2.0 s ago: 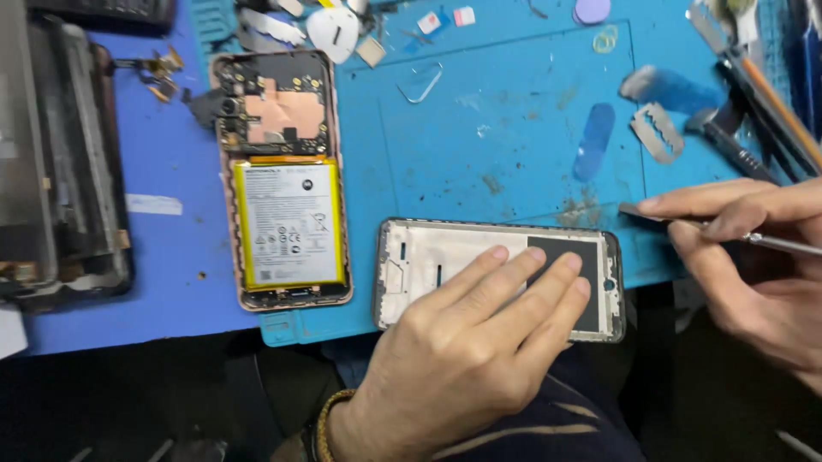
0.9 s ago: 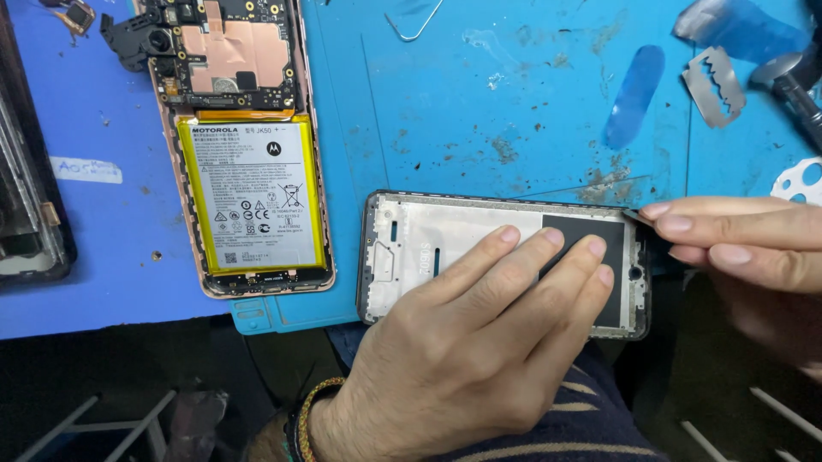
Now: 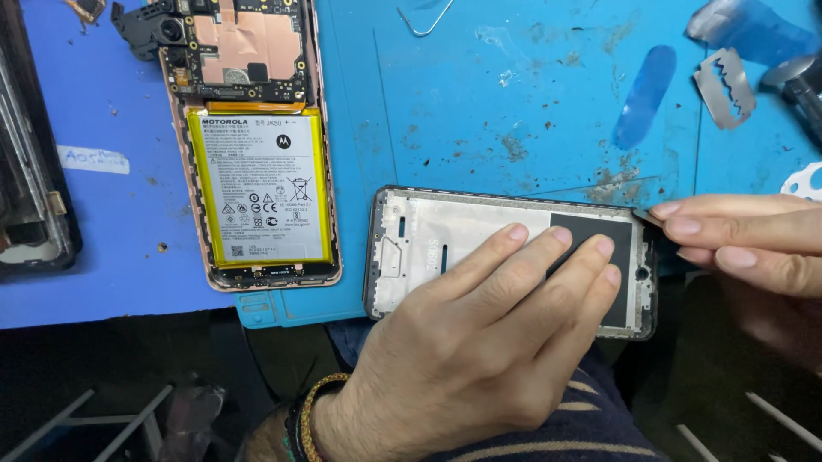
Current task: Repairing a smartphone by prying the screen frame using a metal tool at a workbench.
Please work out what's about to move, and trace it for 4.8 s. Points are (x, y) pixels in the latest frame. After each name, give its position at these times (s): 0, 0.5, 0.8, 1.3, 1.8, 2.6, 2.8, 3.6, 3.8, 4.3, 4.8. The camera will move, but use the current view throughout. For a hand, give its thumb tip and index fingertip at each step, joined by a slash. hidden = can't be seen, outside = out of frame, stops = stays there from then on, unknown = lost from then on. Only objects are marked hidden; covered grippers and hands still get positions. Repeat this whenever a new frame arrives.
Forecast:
phone screen frame with white and black inner plate: (511, 262) (510, 260) (511, 260) (512, 264) (517, 268) (505, 280) (513, 273) (526, 270) (523, 283) (524, 292) (533, 272)
metal pry tool with flat blade: (722, 245) (710, 240) (713, 242) (709, 241) (701, 237) (691, 265) (695, 248) (690, 272) (715, 266) (702, 275) (701, 297)
left hand: (578, 321)/(602, 267) (579, 319)/(599, 266) (580, 318)/(600, 266) (580, 321)/(600, 268) (592, 326)/(610, 277) (593, 333)/(629, 309) (588, 338)/(621, 314) (589, 332)/(604, 321) (601, 341)/(628, 322) (616, 359)/(648, 340) (607, 345)/(612, 333)
right hand: (729, 252)/(682, 234) (719, 242)/(712, 238) (718, 261)/(730, 249) (724, 240)/(689, 232) (710, 238)/(685, 229) (666, 291)/(638, 237) (655, 284)/(629, 230) (642, 279)/(613, 229) (665, 280)/(640, 237) (665, 298)/(632, 241) (653, 327)/(601, 257)

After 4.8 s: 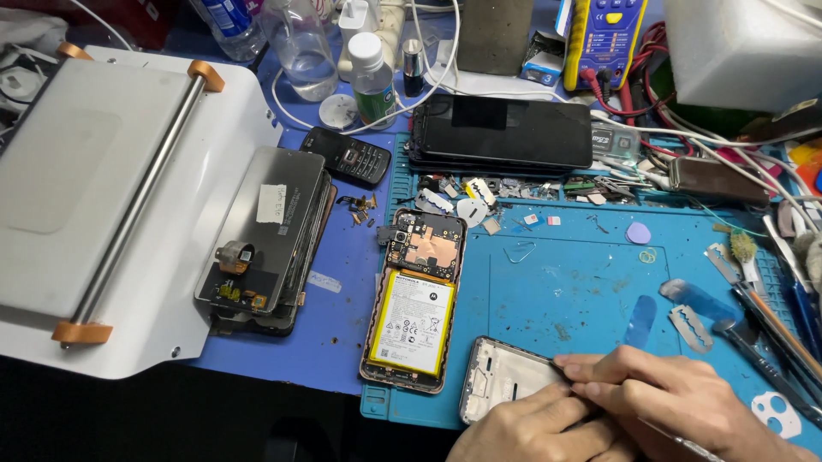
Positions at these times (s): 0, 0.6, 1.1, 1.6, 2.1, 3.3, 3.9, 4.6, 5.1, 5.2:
phone screen frame with white and black inner plate: (550, 400) (548, 394) (547, 399) (539, 397) (538, 400) (530, 398) (526, 397) (529, 400) (546, 394) (548, 393)
metal pry tool with flat blade: (645, 422) (660, 416) (632, 417) (629, 407) (604, 400) (586, 391) (566, 378) (640, 377) (647, 355) (649, 357)
left hand: (600, 459)/(602, 451) (551, 438)/(557, 410) (549, 438)/(559, 417) (541, 439)/(544, 415) (543, 442)/(540, 415) (533, 444)/(534, 415) (532, 450)/(525, 423) (542, 456)/(536, 417) (547, 431)/(550, 412) (550, 430)/(552, 412)
right hand: (625, 447)/(588, 393) (642, 436)/(631, 407) (619, 423)/(599, 401) (617, 401)/(616, 392) (594, 422)/(571, 399) (578, 411)/(547, 388) (552, 388)/(543, 372) (648, 380)/(614, 370) (644, 352)/(635, 351) (636, 358)/(649, 371)

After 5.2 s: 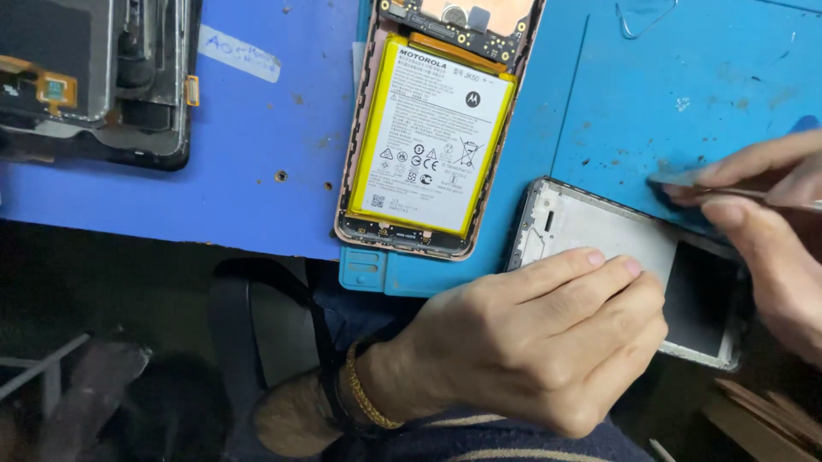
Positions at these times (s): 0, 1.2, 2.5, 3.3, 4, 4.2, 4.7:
phone screen frame with white and black inner plate: (629, 272) (623, 272) (620, 269) (625, 281) (613, 281) stops
metal pry tool with flat blade: (760, 198) (703, 251) (686, 247) (703, 246) (707, 246) (702, 256) (699, 267)
left hand: (620, 331)/(627, 300) (615, 326)/(620, 299) (625, 338)/(631, 300) (619, 351)/(619, 310) (620, 356)/(614, 318) (619, 353)/(619, 311) (603, 337)/(607, 304)
right hand: (735, 195)/(745, 216) (675, 229)/(675, 247) (660, 246)/(679, 241) (677, 258)/(700, 233) (661, 205)/(653, 207) (648, 216)/(656, 218) (627, 227)/(665, 223)

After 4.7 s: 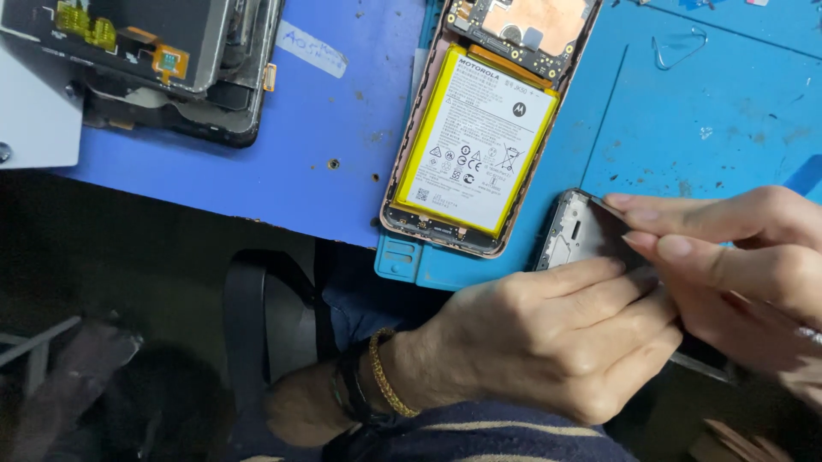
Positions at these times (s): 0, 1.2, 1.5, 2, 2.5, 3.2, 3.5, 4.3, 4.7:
phone screen frame with white and black inner plate: (643, 286) (634, 290) (637, 295) (647, 293) (643, 284) (672, 328) (664, 301) (666, 313) (653, 328)
metal pry tool with flat blade: (719, 285) (686, 267) (687, 264) (728, 212) (722, 228) (754, 335) (774, 316) (772, 325) (770, 326)
left hand: (632, 340)/(637, 310) (639, 362)/(642, 311) (639, 363)/(623, 329) (645, 367)/(643, 323) (644, 360)/(634, 321) (663, 383)/(661, 378) (645, 342)/(689, 330) (672, 363)/(668, 347) (645, 362)/(638, 351)
right hand: (652, 245)/(691, 242) (649, 232)/(669, 234) (643, 274)/(648, 259) (695, 203)/(697, 201) (678, 213)/(668, 209) (661, 262)/(715, 280) (663, 259)/(687, 253) (654, 270)/(677, 254) (642, 266)/(657, 257)

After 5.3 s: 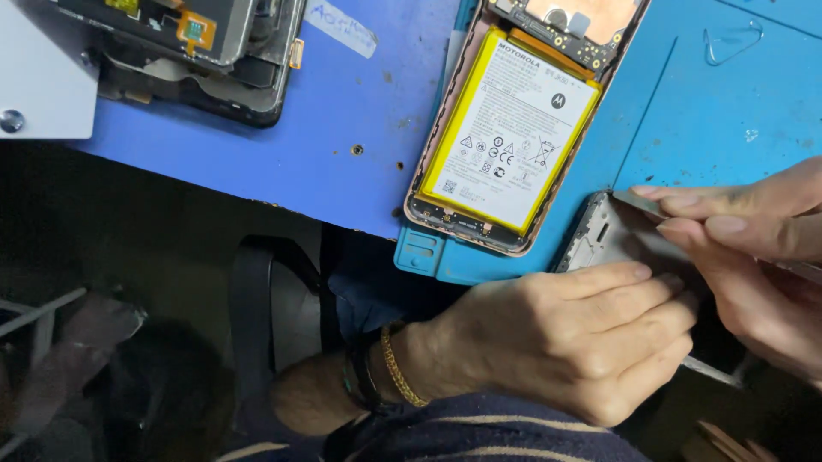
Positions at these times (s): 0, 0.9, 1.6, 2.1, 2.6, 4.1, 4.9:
phone screen frame with white and black inner plate: (660, 287) (662, 282) (652, 283) (678, 293) (759, 363) hidden (627, 283)
metal pry tool with flat blade: (726, 243) (734, 219) (727, 209) (755, 213) (781, 217) outside outside
left hand: (659, 363)/(653, 325) (662, 352)/(660, 317) (654, 356)/(651, 316) (649, 370)/(663, 324) (715, 457)/(736, 413) unknown
right hand: (689, 212)/(700, 225) (693, 204)/(679, 209) (690, 211)/(668, 204) unknown

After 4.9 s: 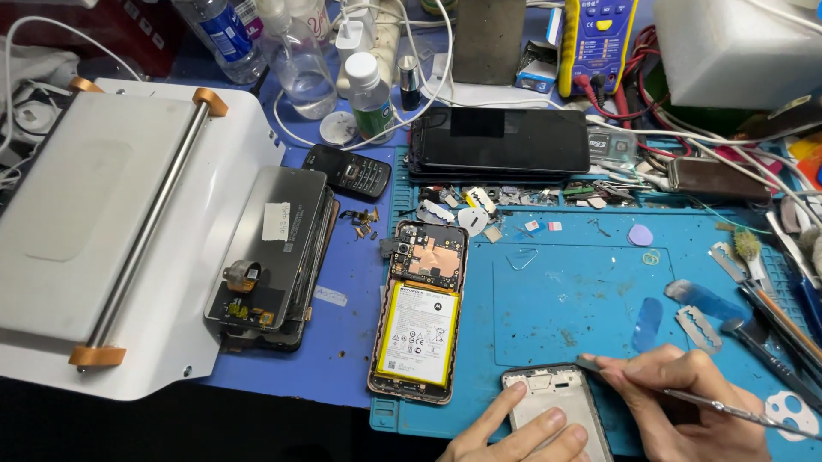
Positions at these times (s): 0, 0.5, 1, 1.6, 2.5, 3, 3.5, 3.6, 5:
phone screen frame with white and black inner plate: (560, 430) (562, 427) (559, 424) (557, 430) (557, 435) (554, 454) (543, 436) stops
metal pry tool with flat blade: (694, 399) (696, 400) (691, 392) (690, 394) (687, 397) (651, 383) (634, 383) stops
left hand: outside/(578, 451) outside/(579, 449) (551, 461)/(575, 445) outside/(573, 450) outside/(573, 457) outside/(558, 441) (545, 445)/(550, 429) stops
right hand: (610, 366)/(641, 383) (611, 363)/(639, 378) (611, 359)/(637, 373) (610, 368)/(636, 377) (606, 370)/(635, 380) (594, 370)/(624, 367) (601, 364)/(604, 374) (605, 368)/(604, 378) (626, 375)/(626, 380)

